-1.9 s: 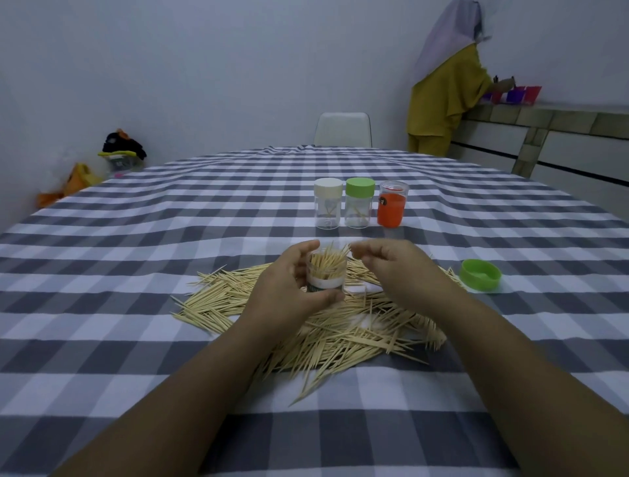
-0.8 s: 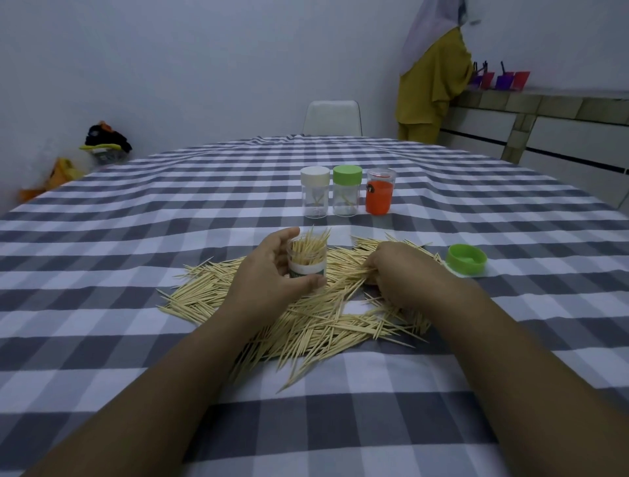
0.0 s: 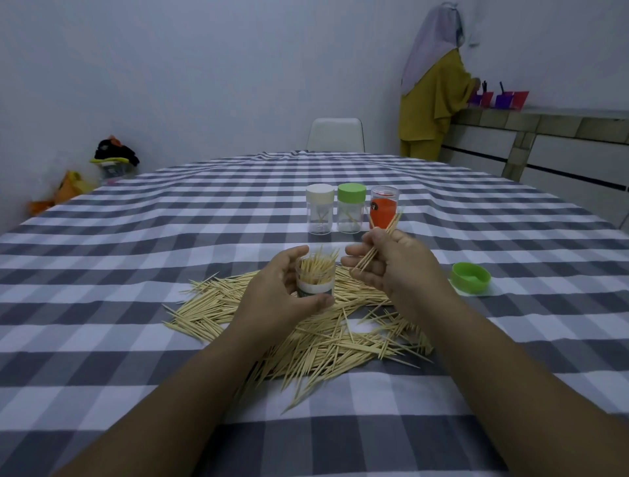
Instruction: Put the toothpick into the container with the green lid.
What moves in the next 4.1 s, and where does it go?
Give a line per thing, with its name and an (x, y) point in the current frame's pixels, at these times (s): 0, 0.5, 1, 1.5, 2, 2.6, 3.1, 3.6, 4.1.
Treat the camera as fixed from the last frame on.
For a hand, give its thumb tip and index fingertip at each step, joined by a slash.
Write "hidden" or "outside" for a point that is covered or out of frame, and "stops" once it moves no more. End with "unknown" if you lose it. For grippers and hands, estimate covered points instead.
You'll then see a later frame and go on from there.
bunch of toothpicks: (377, 244) (357, 240) hidden hidden hidden hidden hidden hidden hidden
bunch of toothpicks: hidden hidden hidden hidden hidden (385, 238) (380, 232) (338, 261) hidden
left hand: (335, 302)/(309, 245) (341, 310)/(319, 249) (338, 309)/(315, 248) (332, 301)/(307, 246) (330, 301)/(305, 245) (334, 303)/(309, 246) (341, 309)/(318, 249) (342, 312)/(323, 250) (336, 304)/(323, 252)
right hand: (374, 228)/(362, 237) (351, 229)/(330, 232) (336, 241)/(323, 240) (378, 308)/(361, 265) (379, 279)/(370, 284) (380, 225)/(368, 226) (380, 218)/(359, 222) (346, 230)/(334, 227) (325, 248)/(316, 236)

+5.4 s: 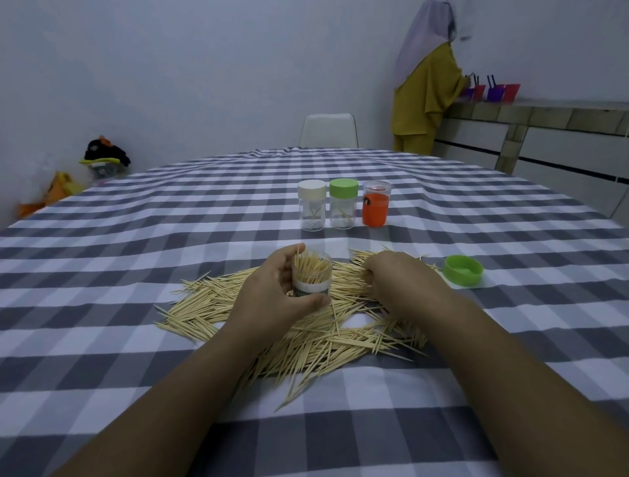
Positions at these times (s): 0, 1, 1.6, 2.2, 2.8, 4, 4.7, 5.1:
bunch of toothpicks: hidden (373, 233) (349, 234) (332, 257) hidden hidden hidden hidden
left hand: (329, 302)/(305, 243) (329, 303)/(305, 243) (333, 309)/(313, 247) (333, 306)/(312, 245) (333, 307)/(317, 251) (332, 308)/(313, 247) stops
right hand: (376, 280)/(367, 278) (372, 220)/(357, 223) (338, 229)/(325, 230) (335, 230)/(319, 220) (328, 242)/(319, 225) (328, 241)/(312, 232) (325, 249)/(328, 253) (340, 233)/(332, 237)

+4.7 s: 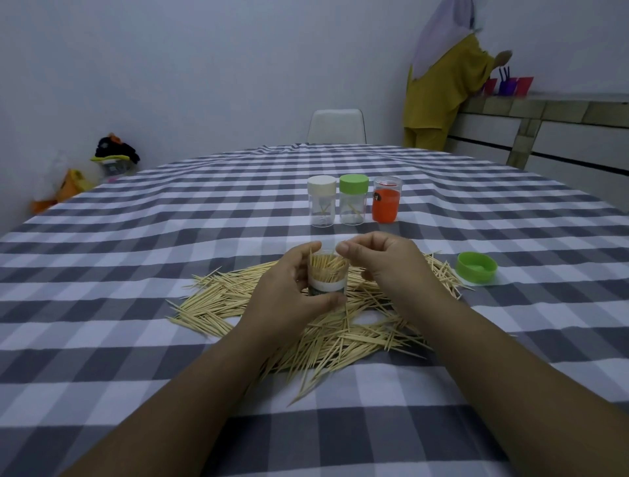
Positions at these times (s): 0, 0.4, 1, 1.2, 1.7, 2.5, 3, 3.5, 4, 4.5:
bunch of toothpicks: hidden hidden hidden hidden hidden (388, 207) (350, 229) hidden hidden hidden
left hand: (345, 304)/(322, 242) (345, 304)/(322, 243) (343, 300)/(318, 242) (342, 299)/(316, 240) (339, 296)/(312, 239) (345, 299)/(320, 241) (342, 298)/(321, 241) (342, 300)/(321, 242) (337, 295)/(311, 239) (336, 295)/(310, 238)
right hand: (336, 245)/(339, 249) (351, 229)/(343, 233) (369, 293)/(358, 272) (361, 311)/(352, 270) (376, 288)/(370, 281) (379, 203)/(364, 204) (339, 228)/(326, 231) (332, 238)/(317, 233) (382, 288)/(364, 265) (366, 315)/(358, 280)

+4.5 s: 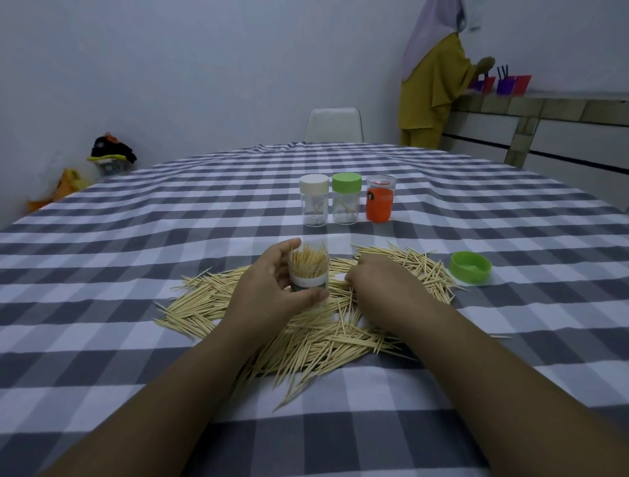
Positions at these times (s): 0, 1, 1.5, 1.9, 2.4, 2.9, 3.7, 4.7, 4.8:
bunch of toothpicks: hidden (372, 219) (329, 253) (323, 252) hidden hidden hidden hidden hidden
right hand: (358, 316)/(350, 280) (379, 206)/(364, 204) (339, 228)/(317, 234) (335, 228)/(321, 216) (324, 246)/(305, 217) (318, 247)/(307, 235) (318, 242)/(313, 239) (361, 298)/(356, 282) (366, 298)/(359, 283)

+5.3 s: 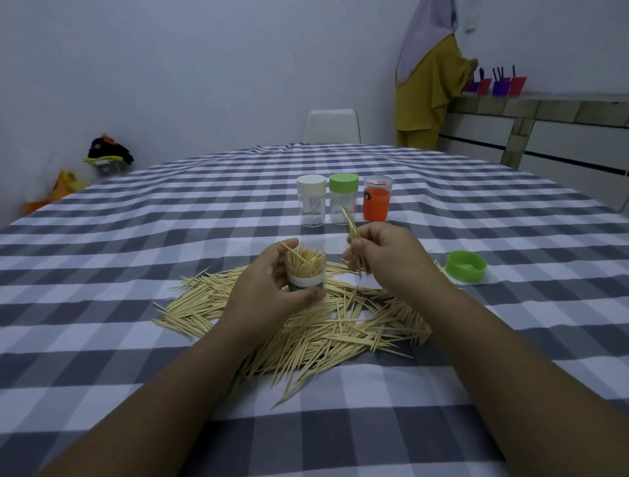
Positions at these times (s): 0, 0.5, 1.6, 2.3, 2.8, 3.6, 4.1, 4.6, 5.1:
clear toothpick container with white band: (306, 271) (312, 275) (311, 275) (308, 274) (308, 273) (310, 274) (318, 278) stops
bunch of toothpicks: (355, 236) (361, 209) hidden hidden hidden hidden hidden hidden hidden
bunch of toothpicks: hidden hidden hidden hidden hidden (364, 242) (362, 220) (330, 253) (327, 252)
left hand: (324, 296)/(300, 240) (330, 299)/(307, 242) (328, 298)/(309, 245) (327, 298)/(303, 242) (327, 296)/(302, 239) (327, 299)/(304, 241) (336, 306)/(314, 243) (335, 306)/(319, 250) (335, 308)/(314, 245)
right hand: (353, 235)/(344, 243) (363, 205)/(350, 200) (321, 241)/(309, 238) (388, 284)/(364, 269) (398, 297)/(371, 281) (357, 236)/(349, 243) (361, 210)/(343, 218) (329, 228)/(313, 236) (340, 217)/(329, 212)

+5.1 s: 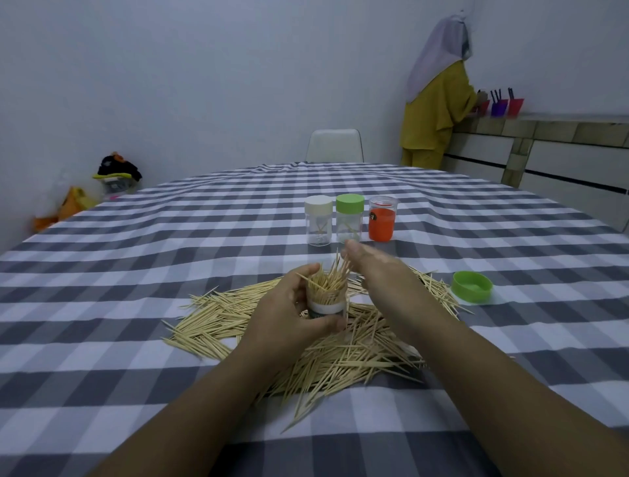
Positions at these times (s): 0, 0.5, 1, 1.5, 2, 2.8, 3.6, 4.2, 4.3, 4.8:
clear toothpick container with white band: (326, 298) (321, 298) (323, 300) (325, 297) (317, 294) (321, 296) (311, 289) (311, 290) (312, 290) (319, 294)
bunch of toothpicks: hidden hidden hidden hidden hidden hidden hidden hidden (352, 274) (365, 241)
left hand: (344, 329)/(323, 265) (338, 323)/(323, 269) (337, 324)/(337, 274) (342, 323)/(322, 264) (337, 314)/(314, 261) (340, 322)/(315, 263) (331, 311)/(301, 256) (331, 311)/(301, 257) (332, 312)/(302, 257) (339, 319)/(312, 260)
right hand: (349, 239)/(337, 233) (320, 265)/(317, 243) (307, 283)/(313, 287) (341, 264)/(334, 224) (321, 262)/(316, 242) (347, 251)/(338, 252) (346, 301)/(337, 295) (369, 293)/(358, 287) (366, 284)/(355, 282) (358, 235)/(354, 232)

